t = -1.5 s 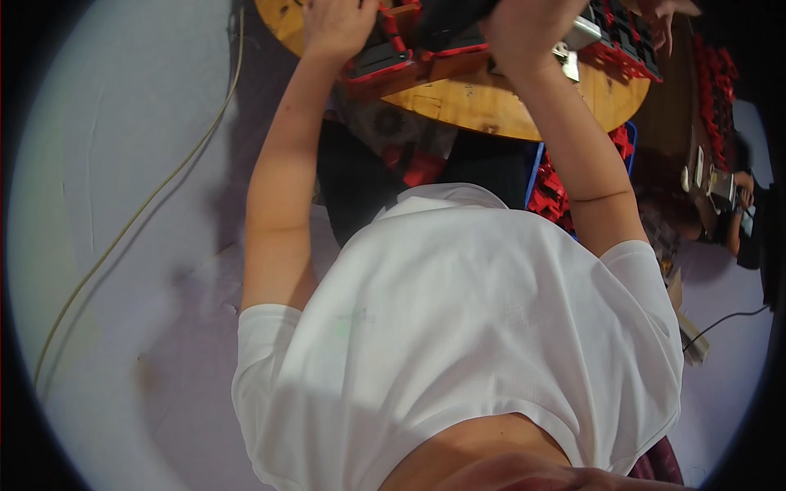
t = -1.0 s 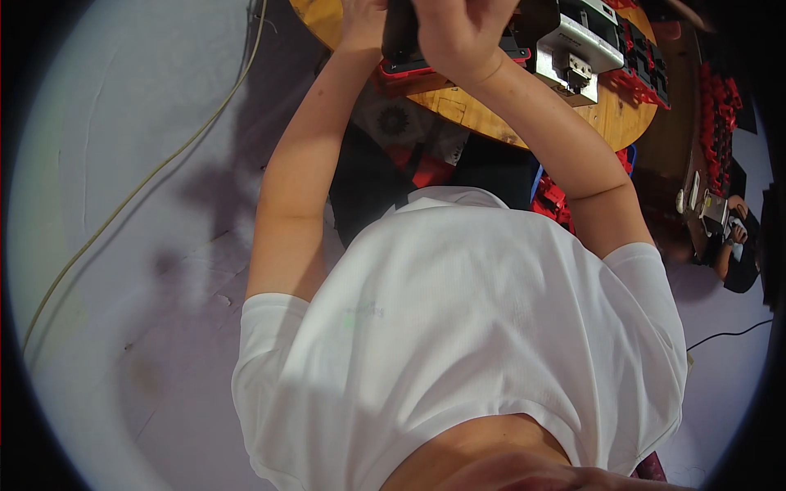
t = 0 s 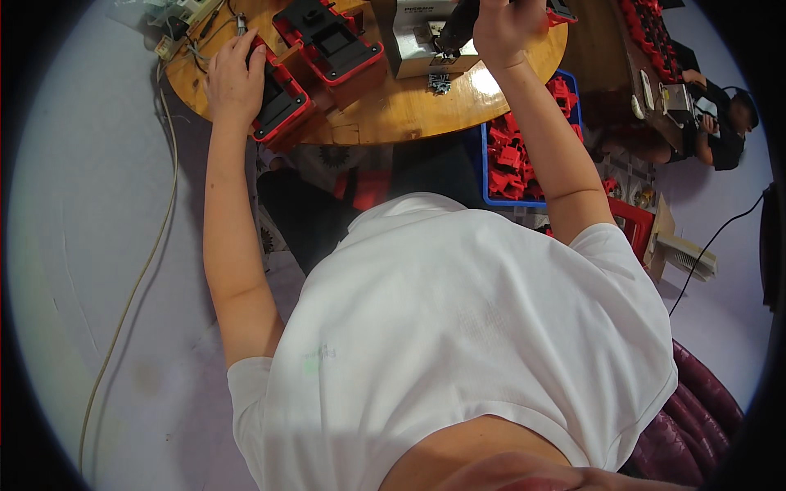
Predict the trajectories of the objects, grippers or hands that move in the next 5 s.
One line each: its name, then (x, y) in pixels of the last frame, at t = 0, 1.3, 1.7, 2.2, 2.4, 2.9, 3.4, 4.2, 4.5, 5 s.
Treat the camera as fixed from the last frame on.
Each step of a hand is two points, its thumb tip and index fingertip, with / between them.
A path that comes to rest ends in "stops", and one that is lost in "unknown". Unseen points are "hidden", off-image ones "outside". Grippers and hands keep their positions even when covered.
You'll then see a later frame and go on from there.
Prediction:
black electric screwdriver: (462, 22) outside outside (450, 10) outside outside outside (437, 10) (348, 3) (221, 27)
left hand: (261, 48)/(253, 30) (276, 40)/(281, 18) (271, 36)/(274, 16) (264, 51)/(235, 33) (270, 53)/(239, 35) (274, 53)/(240, 38) (273, 52)/(239, 38) (269, 53)/(240, 35) (276, 50)/(236, 35) (277, 50)/(237, 38)

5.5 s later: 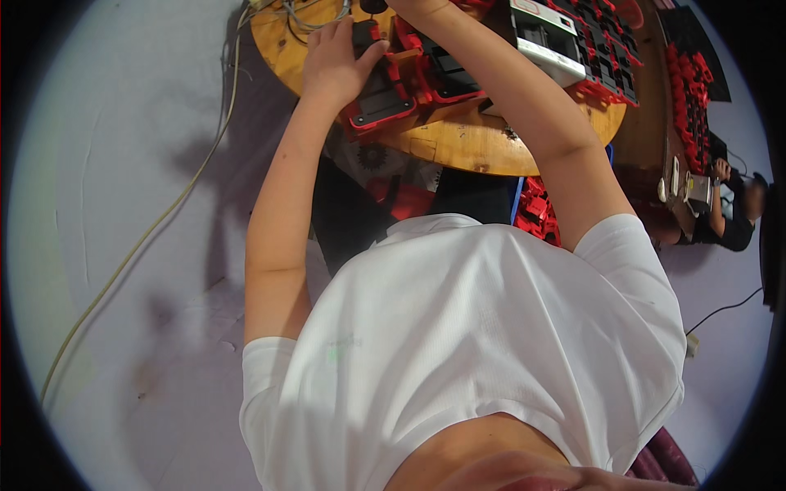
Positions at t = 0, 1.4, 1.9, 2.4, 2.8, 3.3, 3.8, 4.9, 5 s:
black electric screwdriver: (373, 5) (318, 9) (305, 20) (469, 1) (563, 51) (474, 80) (427, 66) (440, 64) (435, 68)
red and black toy car body: (375, 81) (367, 77) (367, 80) (378, 91) (378, 91) (364, 60) (317, 8) hidden hidden
red and black toy car body: (445, 68) (445, 68) (445, 68) (452, 60) (450, 41) (403, 160) (326, 41) (590, 178) (601, 166)
left hand: (383, 47)/(344, 19) (379, 60)/(330, 38) (384, 62)/(333, 34) (437, 40)/outside (441, 5)/outside (415, 94)/(386, 88) outside (587, 152)/(568, 159) (586, 146)/(568, 149)

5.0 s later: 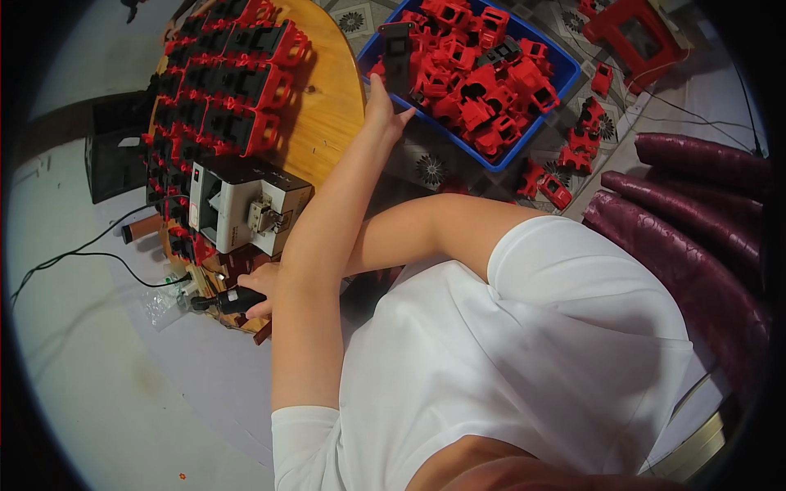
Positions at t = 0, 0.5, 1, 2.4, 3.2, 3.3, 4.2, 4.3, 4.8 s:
black electric screwdriver: (246, 298) (250, 296) (159, 323) (173, 287) (202, 303) (208, 297) (232, 252) (234, 259) (233, 240)
red and black toy car body: (179, 281) (179, 281) (179, 281) (195, 322) (249, 320) (245, 326) (265, 318) stops
red and black toy car body: (172, 274) (172, 274) (172, 274) (186, 290) (235, 288) (232, 298) (241, 294) stops
left hand: (374, 70)/(388, 78) (395, 189)/(391, 168) (228, 330)/(230, 326) (227, 280)/(205, 287) (290, 279)/(239, 281) (286, 286)/(234, 289) (235, 281)/(219, 281) stops
right hand: (254, 321)/(254, 294) (261, 314)/(249, 287) (167, 342)/(150, 316) (152, 321)/(139, 247) (164, 321)/(146, 273) (168, 311)/(156, 268) (191, 250)/(177, 212) (192, 257)/(175, 219) (188, 237)/(181, 199)

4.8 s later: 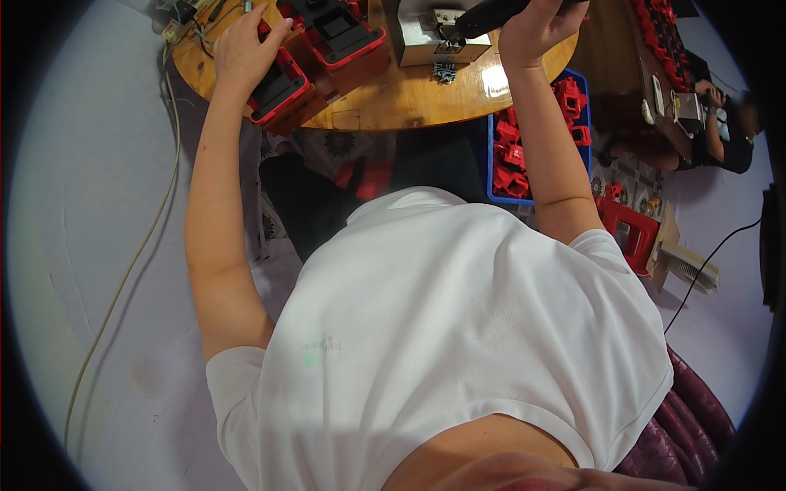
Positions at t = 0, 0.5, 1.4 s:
black electric screwdriver: (497, 12) (461, 13) (375, 13)
left hand: (283, 22)/(261, 5) (299, 13)/outside (317, 18)/outside

